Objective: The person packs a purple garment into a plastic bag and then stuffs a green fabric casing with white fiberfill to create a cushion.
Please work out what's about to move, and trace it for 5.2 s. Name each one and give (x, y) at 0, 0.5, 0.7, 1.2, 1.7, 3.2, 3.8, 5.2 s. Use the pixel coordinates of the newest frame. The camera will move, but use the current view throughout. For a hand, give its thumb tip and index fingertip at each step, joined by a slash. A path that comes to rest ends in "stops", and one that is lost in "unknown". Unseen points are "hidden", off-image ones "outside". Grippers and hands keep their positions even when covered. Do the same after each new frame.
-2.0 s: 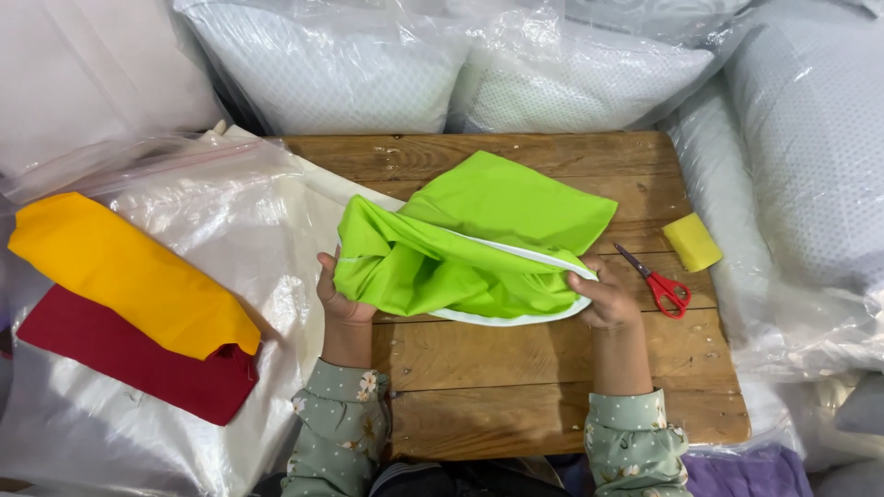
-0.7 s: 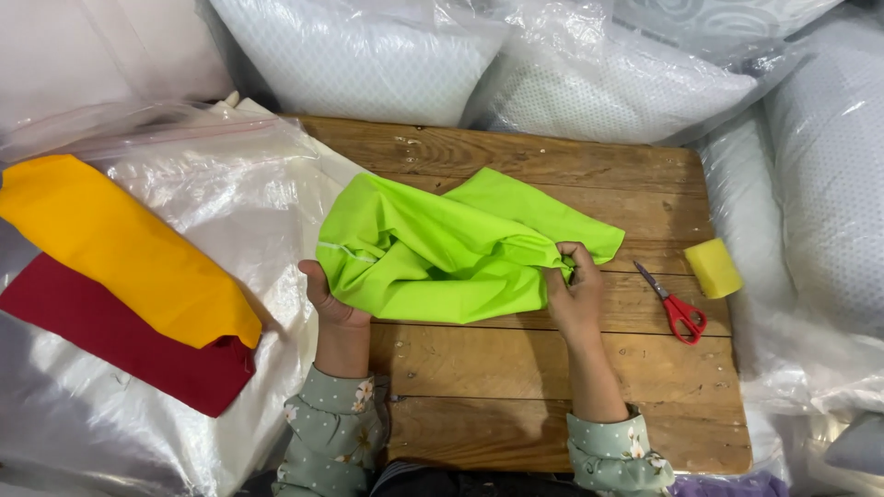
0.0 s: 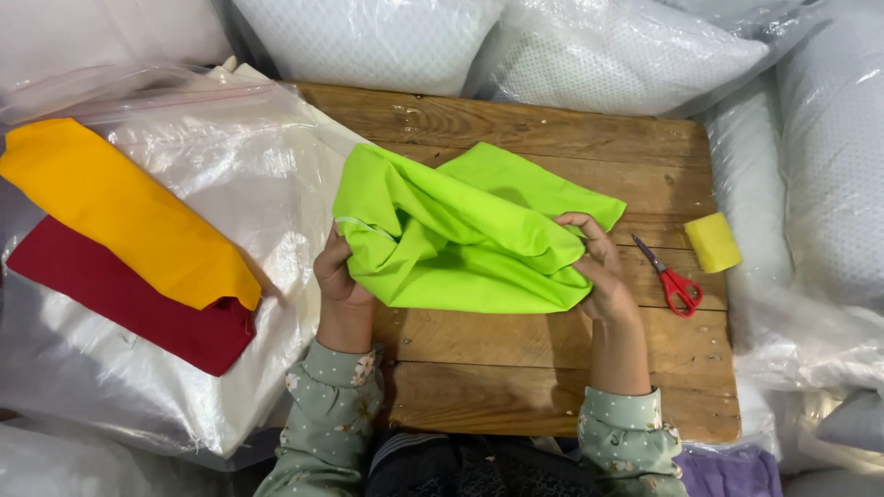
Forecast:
green fabric casing: (463, 237) (485, 329) (484, 338) (479, 361) (471, 364) (466, 349) (457, 359) (476, 388)
left hand: (344, 246)/(361, 193) (349, 303)/(370, 238) (351, 336)/(373, 262) (383, 373)/(387, 318) (308, 373)/(340, 317) (341, 375)/(346, 277) (321, 336)/(335, 282) (337, 344)/(342, 297)
right hand: (572, 260)/(562, 222) (630, 297)/(601, 284) (647, 307)/(598, 286) (600, 331)/(583, 318) (648, 326)/(592, 304) (608, 305)/(598, 289) (538, 389)/(576, 314) (579, 377)/(586, 330)

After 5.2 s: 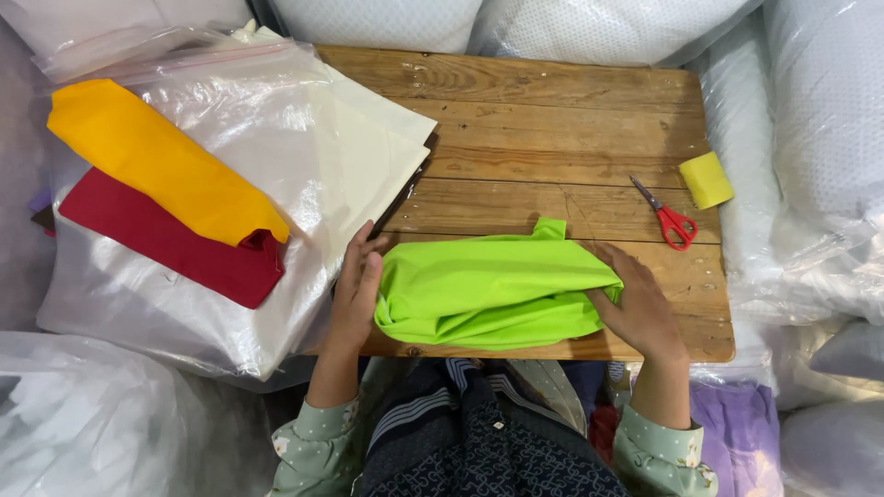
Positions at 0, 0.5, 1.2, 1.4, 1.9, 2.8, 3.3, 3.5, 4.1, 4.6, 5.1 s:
green fabric casing: (495, 290) (496, 285) (487, 268) (480, 280) (496, 264) (495, 258) (481, 265) (465, 256) stops
clump of white fiberfill: hidden hidden hidden hidden hidden hidden hidden hidden hidden (93, 441) outside
left hand: (369, 250)/(368, 222) (502, 364)/(484, 354) (438, 324)/(457, 249) (468, 310)/(470, 261) (444, 286)/(459, 233) (445, 279)/(438, 242) (396, 320)/(394, 286) (345, 366)/(334, 333) outside (133, 496)/(94, 445) outside
right hand: (588, 283)/(592, 245) (495, 322)/(501, 321) (538, 339)/(535, 250) (494, 285)/(490, 272) (537, 287)/(521, 240) (533, 296)/(528, 262) (487, 296)/(479, 261) (429, 322)/(415, 283) (11, 480)/outside (169, 414)/(119, 421) outside

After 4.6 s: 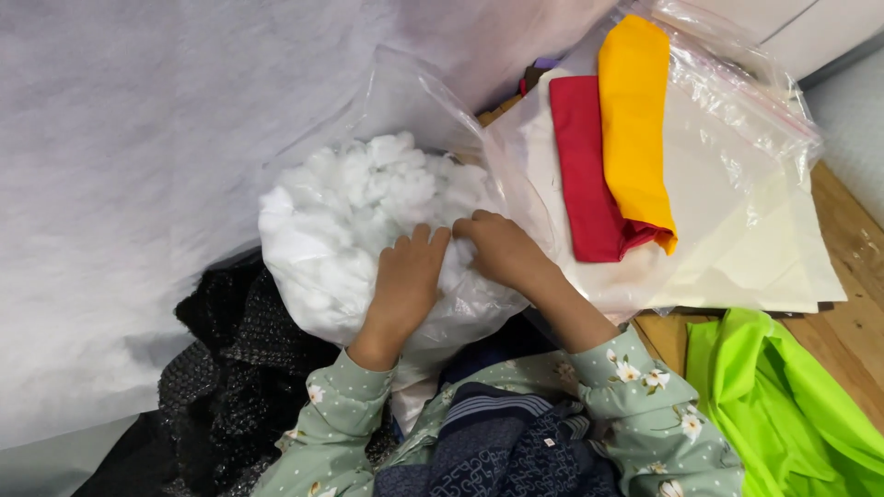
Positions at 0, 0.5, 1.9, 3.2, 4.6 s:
green fabric casing: (780, 407) (780, 407) (812, 442) (785, 452) (765, 439)
clump of white fiberfill: (442, 232) (457, 203) (823, 446) (769, 457) (727, 403)
left hand: (428, 287)/(448, 237) (408, 237)/(431, 185) (731, 421)/(785, 429) (732, 416)/(732, 383) (756, 480)/(814, 465)
right hand: (481, 265)/(455, 235) (495, 206)/(472, 170) (794, 488)/(821, 464) outside outside/(780, 480)

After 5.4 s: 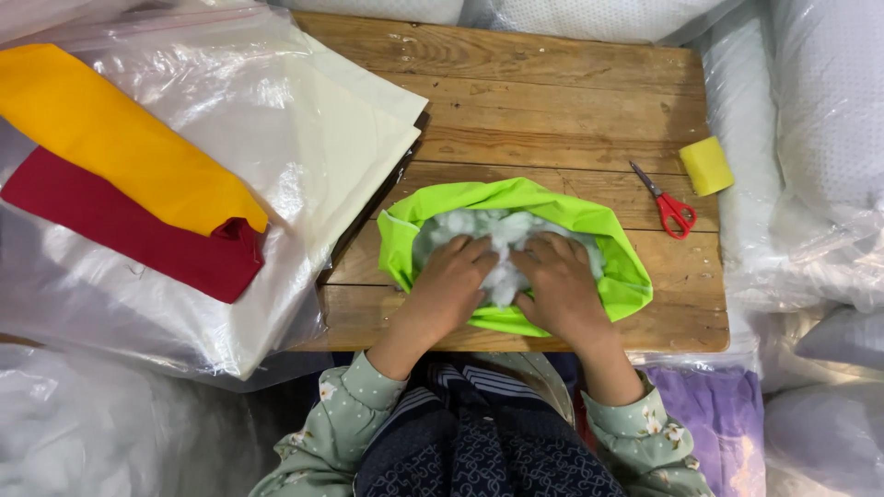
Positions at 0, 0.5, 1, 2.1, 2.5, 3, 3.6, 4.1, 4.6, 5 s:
green fabric casing: (511, 255) (515, 255) (482, 244) (459, 248) (463, 250) (474, 251) (477, 250) (490, 251) stops
clump of white fiberfill: (504, 251) (512, 254) (479, 244) (473, 254) (461, 256) (465, 258) (469, 262) (482, 260) (481, 256) (487, 252)
left hand: (479, 293)/(494, 257) (458, 274)/(472, 242) (441, 271)/(452, 234) (436, 307)/(440, 255) (479, 271)/(483, 229) (511, 298)/(522, 257) (511, 275)/(520, 236) (470, 266)/(475, 253) (445, 273)/(452, 253) (448, 308)/(458, 243)
right hand: (519, 296)/(511, 258) (502, 273)/(486, 248) (483, 288)/(469, 244) (516, 267)/(518, 241) (499, 270)/(494, 256) (571, 269)/(554, 244) (582, 255)/(572, 239) (553, 258)/(552, 250) (499, 263)/(494, 245) (476, 290)/(472, 269)

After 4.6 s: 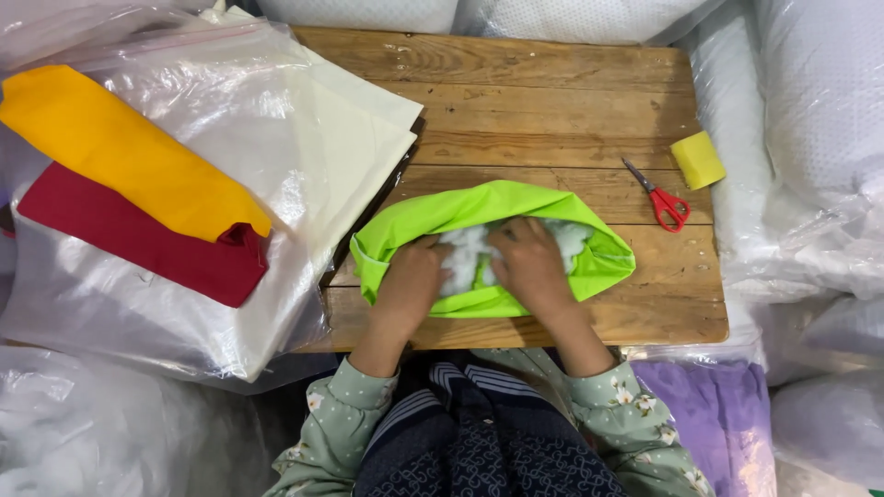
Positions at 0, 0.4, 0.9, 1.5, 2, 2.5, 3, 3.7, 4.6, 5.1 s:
green fabric casing: (490, 248) (485, 250) (475, 261) (476, 260) (475, 255) (477, 259) (446, 224) stops
clump of white fiberfill: (481, 255) (485, 250) (467, 263) (458, 260) (462, 256) (465, 256) (458, 244) (458, 244) (458, 244) hidden
clump of white fiberfill: hidden hidden hidden hidden hidden hidden hidden (94, 463) outside (359, 312)
left hand: (445, 271)/(451, 252) (448, 303)/(455, 240) (444, 280)/(442, 227) (421, 298)/(434, 249) (422, 253)/(424, 225) (419, 300)/(421, 256) outside outside/(66, 485) outside (317, 359)/(273, 341)
right hand: (497, 259)/(491, 243) (474, 284)/(470, 264) (490, 279)/(478, 236) (475, 264)/(467, 251) (474, 258)/(462, 247) (431, 284)/(422, 251) outside (169, 437)/(141, 452) outside (445, 299)/(427, 275)

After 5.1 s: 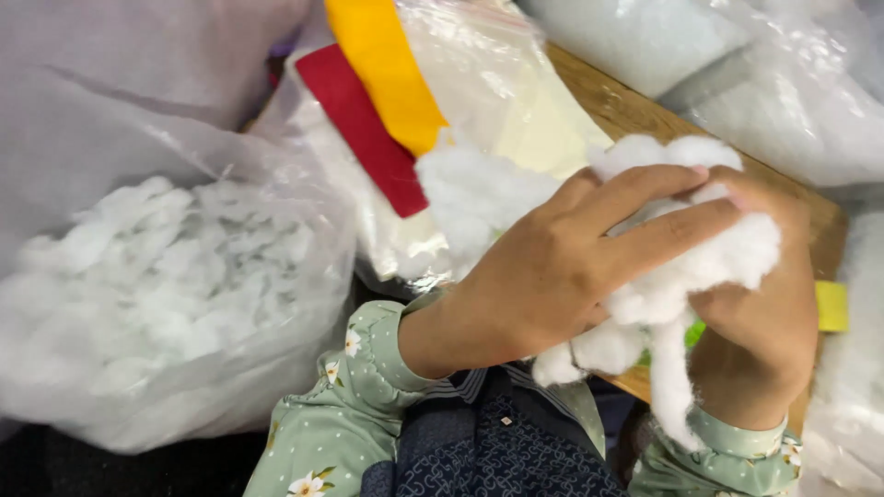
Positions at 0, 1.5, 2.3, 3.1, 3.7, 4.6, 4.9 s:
green fabric casing: (687, 335) (631, 267) (691, 250) (648, 265) (666, 254) (682, 245) (638, 252)
clump of white fiberfill: (635, 248) (617, 284) (657, 266) (629, 278) (635, 267) (673, 252) (649, 258)
left hand: (664, 250)/(728, 207) (634, 280)/(629, 267) (628, 312)/(659, 231) (594, 295)/(633, 237) (574, 213)/(558, 189) (574, 188)/(569, 177) (677, 311)/(703, 290)
right hand: (657, 284)/(655, 258) (691, 294)/(680, 284) (673, 298)/(688, 262) (622, 288)/(650, 248) (667, 273)/(682, 224) (615, 276)/(616, 253) (732, 303)/(746, 286)

